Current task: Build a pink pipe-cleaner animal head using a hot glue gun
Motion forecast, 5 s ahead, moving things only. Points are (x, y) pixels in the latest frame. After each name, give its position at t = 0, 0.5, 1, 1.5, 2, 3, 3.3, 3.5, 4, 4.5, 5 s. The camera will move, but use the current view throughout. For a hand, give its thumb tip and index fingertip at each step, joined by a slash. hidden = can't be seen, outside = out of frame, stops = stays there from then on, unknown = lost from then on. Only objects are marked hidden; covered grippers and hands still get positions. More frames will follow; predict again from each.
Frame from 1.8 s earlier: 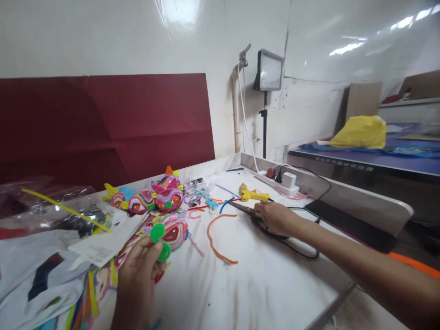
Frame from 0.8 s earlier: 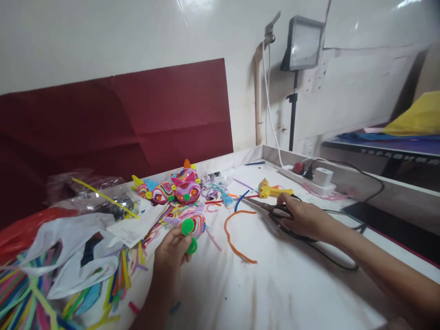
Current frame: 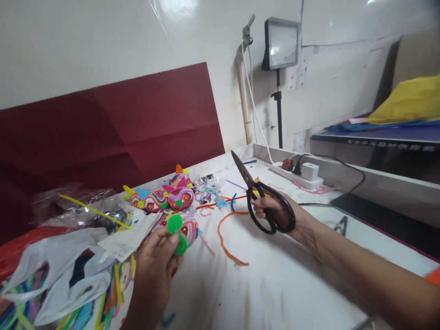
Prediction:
black-handled scissors: (258, 192) (197, 177) (174, 182) (180, 182) (181, 184) (162, 223) (161, 224) (161, 222) (165, 220) (163, 222) (159, 224)
green pipe-cleaner coil: (175, 224) (138, 179) (137, 184) (153, 187) (158, 198) (67, 200) (64, 202) (64, 203) (89, 199) stops
green pipe-cleaner coil: (180, 245) (151, 196) (154, 197) (168, 200) (174, 204) (95, 186) (92, 186) (94, 188) (116, 186) (116, 186) (120, 187)
left hand: (179, 231)/(175, 230) (148, 187)/(144, 188) (147, 190)/(145, 192) (155, 190)/(155, 192) (161, 196)/(159, 205) (70, 197)/(77, 206) (66, 197)/(76, 206) (70, 199)/(80, 208) (90, 196)/(104, 206) stops
right hand: (252, 202)/(255, 195) (186, 189)/(190, 177) (154, 199)/(167, 177) (171, 198)/(171, 178) (174, 201)/(171, 181) (148, 240)/(153, 224) (146, 243)/(153, 227) (147, 243)/(154, 225) (151, 234)/(156, 219) (148, 236)/(154, 222) (142, 237)/(150, 226)

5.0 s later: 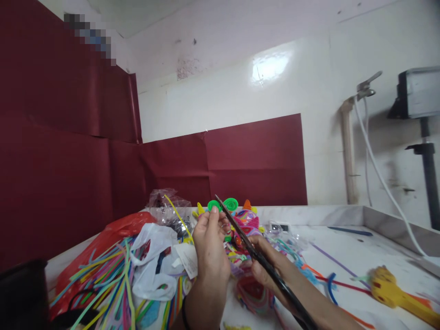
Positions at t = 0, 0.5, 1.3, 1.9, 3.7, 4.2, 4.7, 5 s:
black-handled scissors: (258, 257) (260, 258) (259, 258) (274, 251) outside outside stops
green pipe-cleaner coil: (214, 206) (216, 207) (220, 209) (217, 206) (218, 204) (242, 207) (260, 220) (265, 223)
green pipe-cleaner coil: (231, 204) (233, 207) (236, 209) outside stops
left hand: (220, 204)/(217, 215) (224, 205)/(220, 215) (227, 207)/(223, 216) (226, 205)/(220, 213) (217, 203)/(225, 218) (244, 210)/(245, 222) (265, 221)/(262, 232) (271, 224)/(266, 235)
right hand: (248, 263)/(242, 253) (248, 257)/(245, 254) (243, 256)/(241, 257) (255, 245)/(252, 252) outside unknown

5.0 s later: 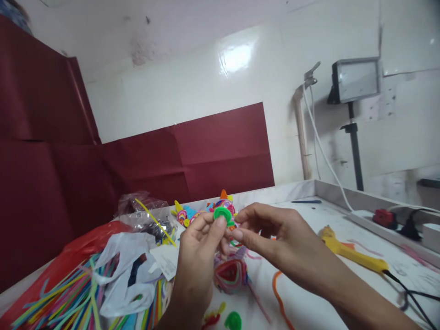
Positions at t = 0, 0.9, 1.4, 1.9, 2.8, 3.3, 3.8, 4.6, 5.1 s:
green pipe-cleaner coil: (223, 216) (230, 221) (230, 221) (232, 225) (237, 230) (219, 227) (204, 221) (212, 225) (219, 228)
left hand: (228, 217)/(226, 227) (229, 216)/(230, 223) (233, 218)/(232, 223) (234, 221)/(232, 225) (240, 227)/(237, 230) (226, 225)/(219, 228) (209, 217)/(205, 222) (215, 222)/(212, 225) (222, 226)/(218, 228)
right hand: (231, 230)/(232, 229) (238, 228)/(242, 229) (240, 227)/(242, 230) (243, 232)/(243, 233) (246, 236)/(250, 242) (256, 226)/(253, 234) (234, 292)/(238, 312) (278, 208)/(277, 219) (289, 193)/(290, 196)

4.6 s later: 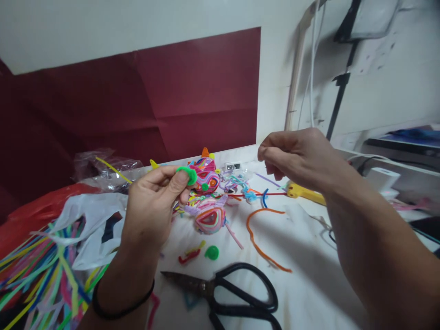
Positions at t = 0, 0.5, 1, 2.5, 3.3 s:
green pipe-cleaner coil: (187, 175) (196, 179) (200, 182) (198, 181) (196, 181)
left hand: (191, 172)/(187, 176) (201, 177)/(196, 179) (203, 179)/(198, 182) (204, 180)/(196, 180) (200, 181)/(194, 179)
right hand: (266, 154)/(263, 166) (282, 135)/(282, 138) (265, 152)/(258, 158) (267, 150)/(260, 158) (288, 139)/(274, 144)

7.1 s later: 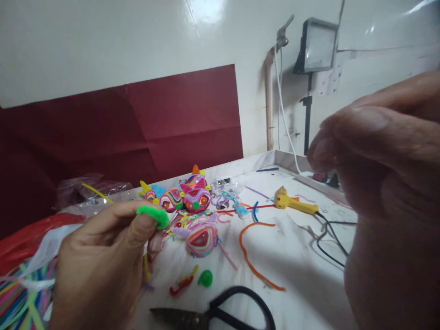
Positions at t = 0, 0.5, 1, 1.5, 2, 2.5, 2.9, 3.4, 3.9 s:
green pipe-cleaner coil: (153, 216) (165, 215) (174, 214) (169, 208) (174, 212) (173, 210) (168, 212) (164, 214) (179, 205)
right hand: (344, 114)/(319, 150) (304, 114)/(301, 141) (255, 148)/(269, 163) (252, 173)/(240, 174) (252, 179)/(244, 182) (246, 187)/(236, 190) (245, 195)/(238, 195) (244, 200)/(236, 201) (228, 217)/(223, 225)

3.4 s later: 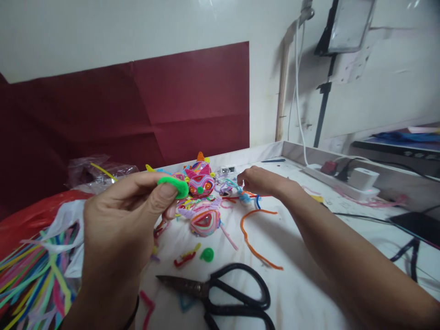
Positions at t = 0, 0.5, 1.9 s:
green pipe-cleaner coil: (173, 187) (187, 181) (197, 187)
left hand: (174, 183)/(167, 184) (188, 182)/(189, 181) (200, 184)/(198, 185)
right hand: (248, 186)/(239, 187) (232, 198)/(227, 206) (220, 211)/(217, 221)

